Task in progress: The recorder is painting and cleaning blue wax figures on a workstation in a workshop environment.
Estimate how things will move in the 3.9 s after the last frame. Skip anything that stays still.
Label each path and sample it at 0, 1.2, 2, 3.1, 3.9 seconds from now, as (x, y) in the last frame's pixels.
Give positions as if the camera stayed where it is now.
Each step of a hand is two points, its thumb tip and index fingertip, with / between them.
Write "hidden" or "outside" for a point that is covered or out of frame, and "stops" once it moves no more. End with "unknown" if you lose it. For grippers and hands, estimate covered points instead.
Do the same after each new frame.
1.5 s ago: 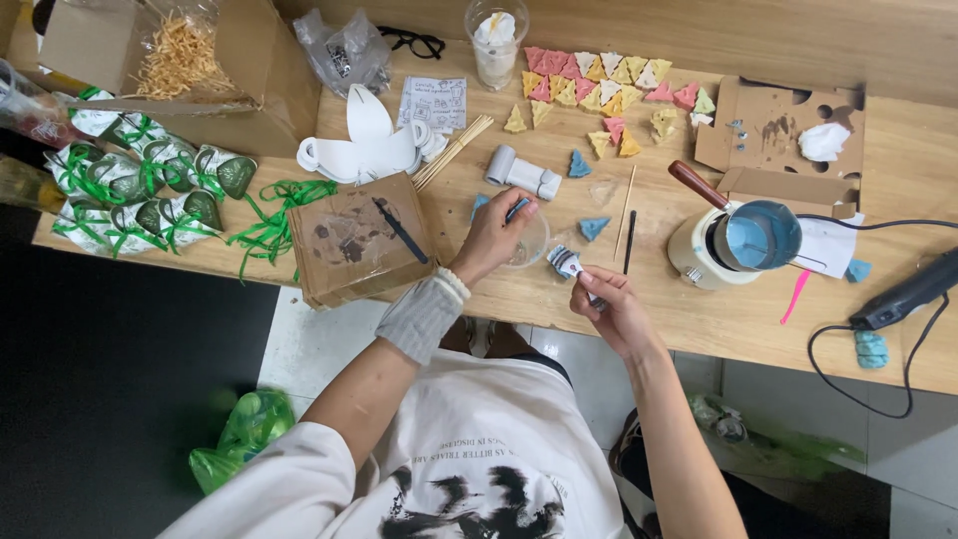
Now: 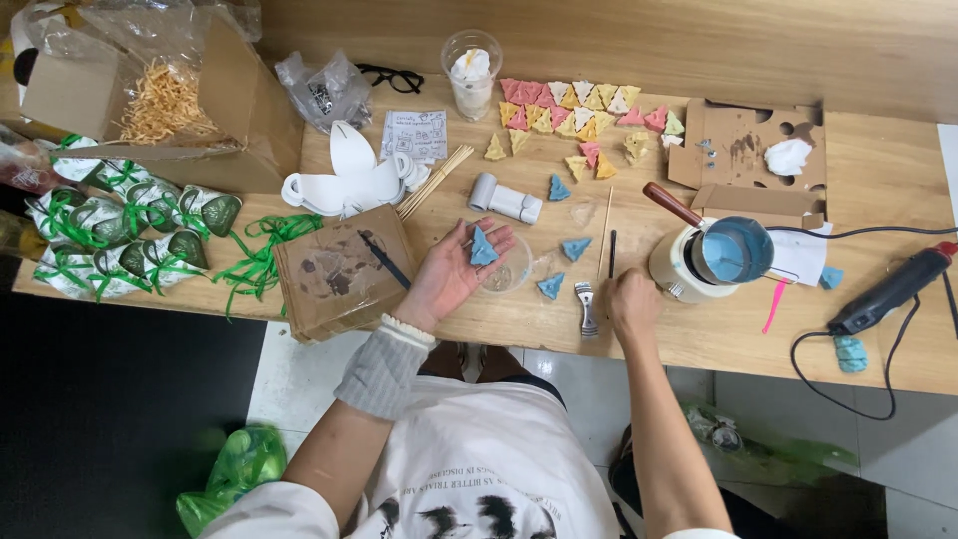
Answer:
blue triangular wax figure: (482, 249) (487, 233) (489, 229) (487, 235) (487, 245)
thin black paintbrush: (612, 255) (546, 262) (551, 260) (582, 249) (574, 256)
left hand: (459, 220)/(490, 223) (489, 223)/(502, 212) (482, 212)/(498, 198) (485, 221)/(499, 211) (488, 232)/(501, 225)
right hand: (614, 280)/(620, 285) (549, 252)/(540, 259) (550, 253)/(543, 255) (575, 244)/(569, 244) (567, 244)/(565, 249)

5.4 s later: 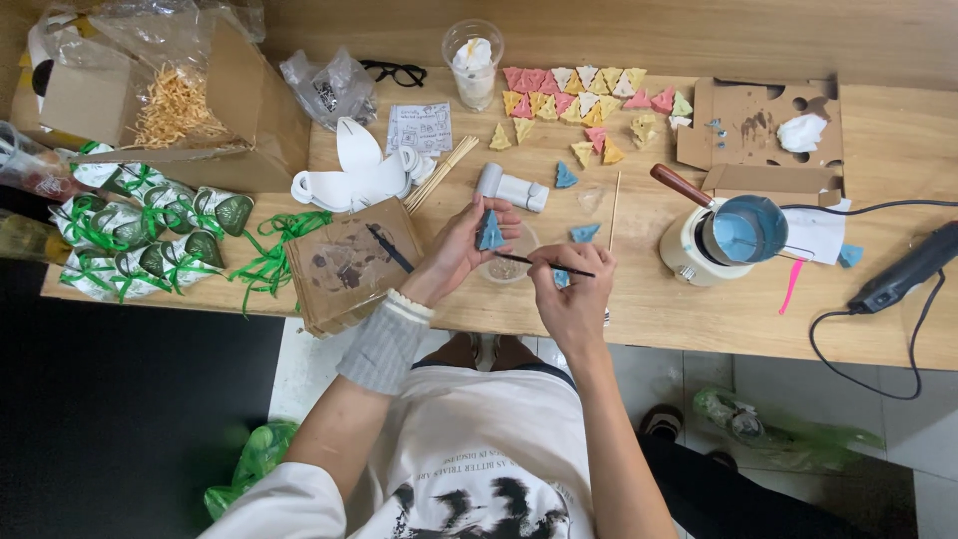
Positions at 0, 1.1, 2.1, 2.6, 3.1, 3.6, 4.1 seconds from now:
left hand: (473, 195)/(508, 207) (480, 197)/(520, 218) (491, 206)/(510, 213) (471, 196)/(509, 217) (467, 194)/(518, 207) (455, 187)/(511, 200) (449, 184)/(495, 186)

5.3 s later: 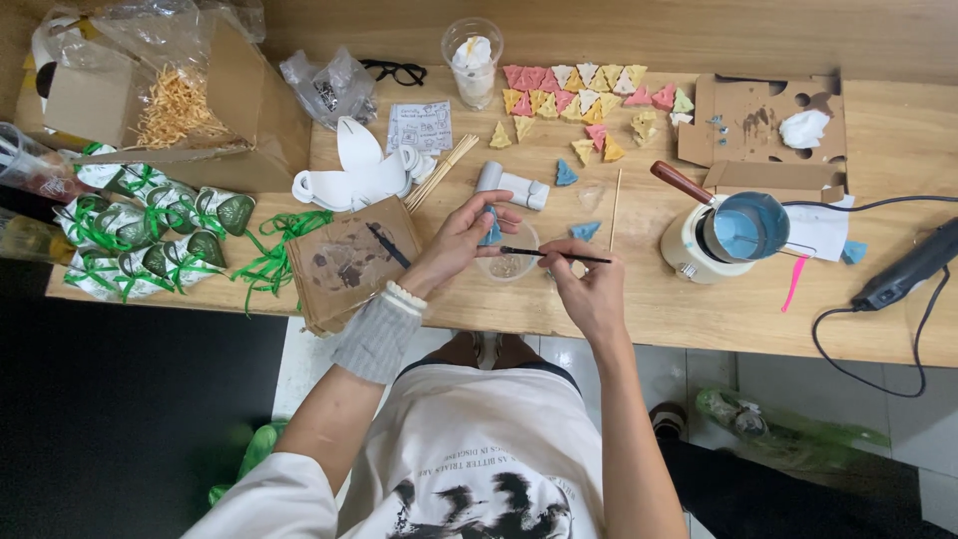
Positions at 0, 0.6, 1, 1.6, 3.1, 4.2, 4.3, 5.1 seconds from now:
blue triangular wax figure: (491, 226) (483, 235) (487, 232) (485, 230) (426, 238) (369, 245) stops
thin black paintbrush: (555, 255) (571, 247) (549, 260) (544, 264) (585, 253) (554, 270) (546, 273) (562, 250)
left hand: (492, 215)/(512, 201) (480, 214)/(500, 205) (483, 213)/(502, 203) (463, 196)/(496, 197) (400, 215)/(421, 210) (446, 197)/(497, 181) (461, 190)/(516, 176) (452, 185)/(512, 177)
right hand: (558, 257)/(548, 250) (564, 245)/(556, 238) (548, 260)/(543, 259) (542, 264)/(536, 258) (611, 261)/(598, 257) (578, 269)/(562, 265) (563, 266)/(548, 269) (574, 240)/(565, 250)

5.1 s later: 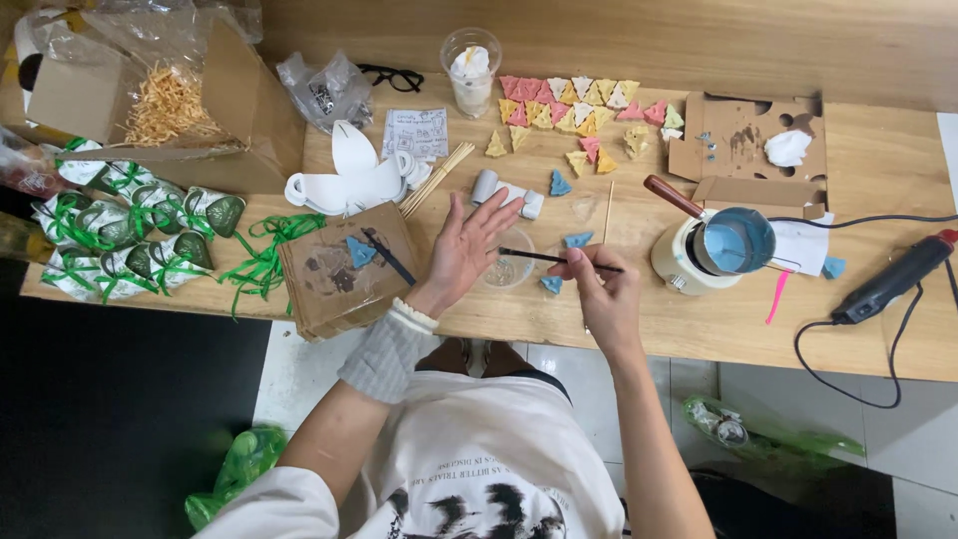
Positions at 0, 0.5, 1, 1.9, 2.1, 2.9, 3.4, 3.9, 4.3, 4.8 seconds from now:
thin black paintbrush: (560, 260) (549, 252) (562, 237) (545, 248) (550, 253) (587, 240) (576, 252) (570, 276) (564, 299) (564, 299)
left hand: (452, 193)/(510, 187) (437, 192)/(501, 187) (459, 213)/(500, 218) (447, 210)/(499, 232) (442, 210)/(498, 236) (470, 223)/(480, 225) (469, 212)/(495, 199) (409, 226)/(479, 222) (390, 255)/(442, 191) (484, 196)/(501, 177)
right hand: (572, 250)/(562, 261) (558, 241)/(554, 245) (572, 227)/(566, 235) (554, 248)/(552, 257) (556, 251)/(553, 258) (582, 244)/(577, 242) (561, 276)/(568, 258) (520, 217)/(516, 185) (568, 206)/(565, 181) (573, 209)/(555, 192)

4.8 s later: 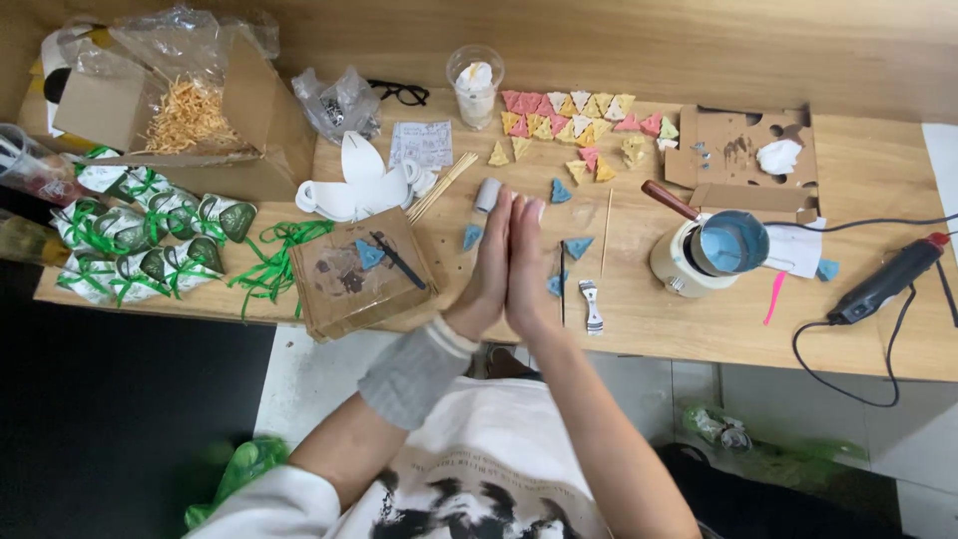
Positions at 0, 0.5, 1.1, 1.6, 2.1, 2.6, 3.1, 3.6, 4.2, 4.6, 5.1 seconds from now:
blue triangular wax figure: (368, 255) (368, 255) (368, 255) (368, 255) (368, 255) (368, 255) (368, 255) (368, 255) (354, 259) (340, 249) (452, 244)
small metal scraper: (591, 307) (591, 307) (591, 307) (591, 307) (591, 307) (591, 307) (591, 307) (570, 299) stops
left hand: (476, 194)/(492, 179) (489, 228)/(487, 204) (542, 260)/(545, 250) (508, 249)/(513, 240) (510, 283)/(527, 223) (464, 246)/(458, 230) (397, 259)/(405, 247) (337, 299)/(282, 255) (367, 281)/(342, 224) (362, 264)/(332, 215) (456, 267)/(452, 221)
right hand: (559, 204)/(543, 193) (593, 234)/(580, 230) (549, 259)/(547, 255) (499, 271)/(498, 235) (545, 220)/(476, 211) (547, 268)/(560, 223) (629, 271)/(634, 264) (559, 303)/(578, 292) (557, 307)/(571, 298) (566, 302)/(574, 298) (564, 309)/(568, 288)

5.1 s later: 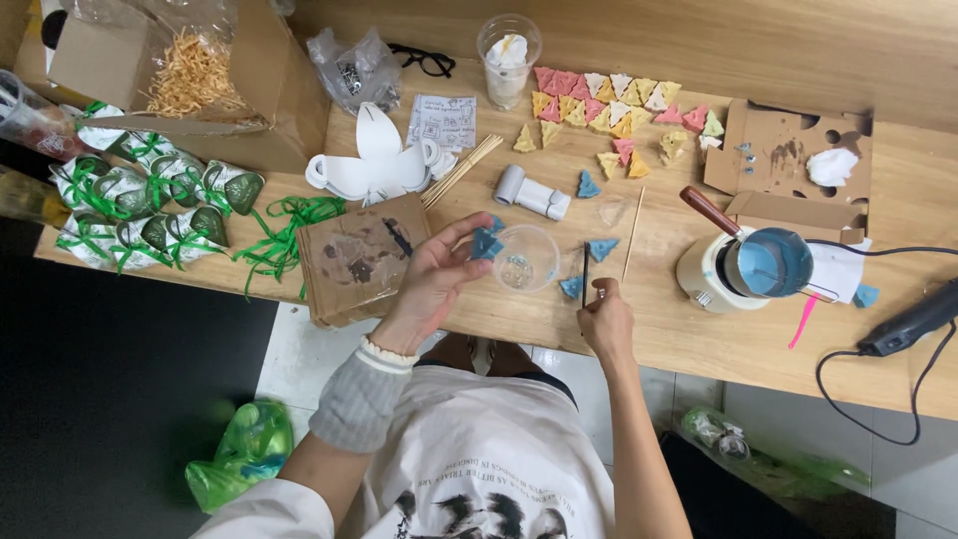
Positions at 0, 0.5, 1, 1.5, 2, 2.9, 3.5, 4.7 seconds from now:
blue triangular wax figure: (485, 244) (511, 242) (509, 244) (509, 243) (511, 232) (389, 266) (356, 294) (356, 294)
thin black paintbrush: (585, 279) (649, 292) (603, 276) (592, 275) (616, 279) (589, 277) (599, 241) (483, 290)
white tissue sheet: hidden hidden hidden hidden hidden hidden outside (498, 246)
left hand: (487, 269)/(486, 217) (517, 266)/(511, 208) (511, 258)/(498, 213) (514, 263)/(507, 209) (521, 255)/(508, 207) (404, 271)/(376, 232) outside (432, 304)/(448, 258)
right hand: (589, 310)/(596, 287) (679, 290)/(657, 286) (637, 280)/(618, 276) (623, 276)/(605, 274) (648, 290)/(634, 281) (647, 303)/(634, 292) (640, 237)/(628, 223) (536, 341)/(532, 312)

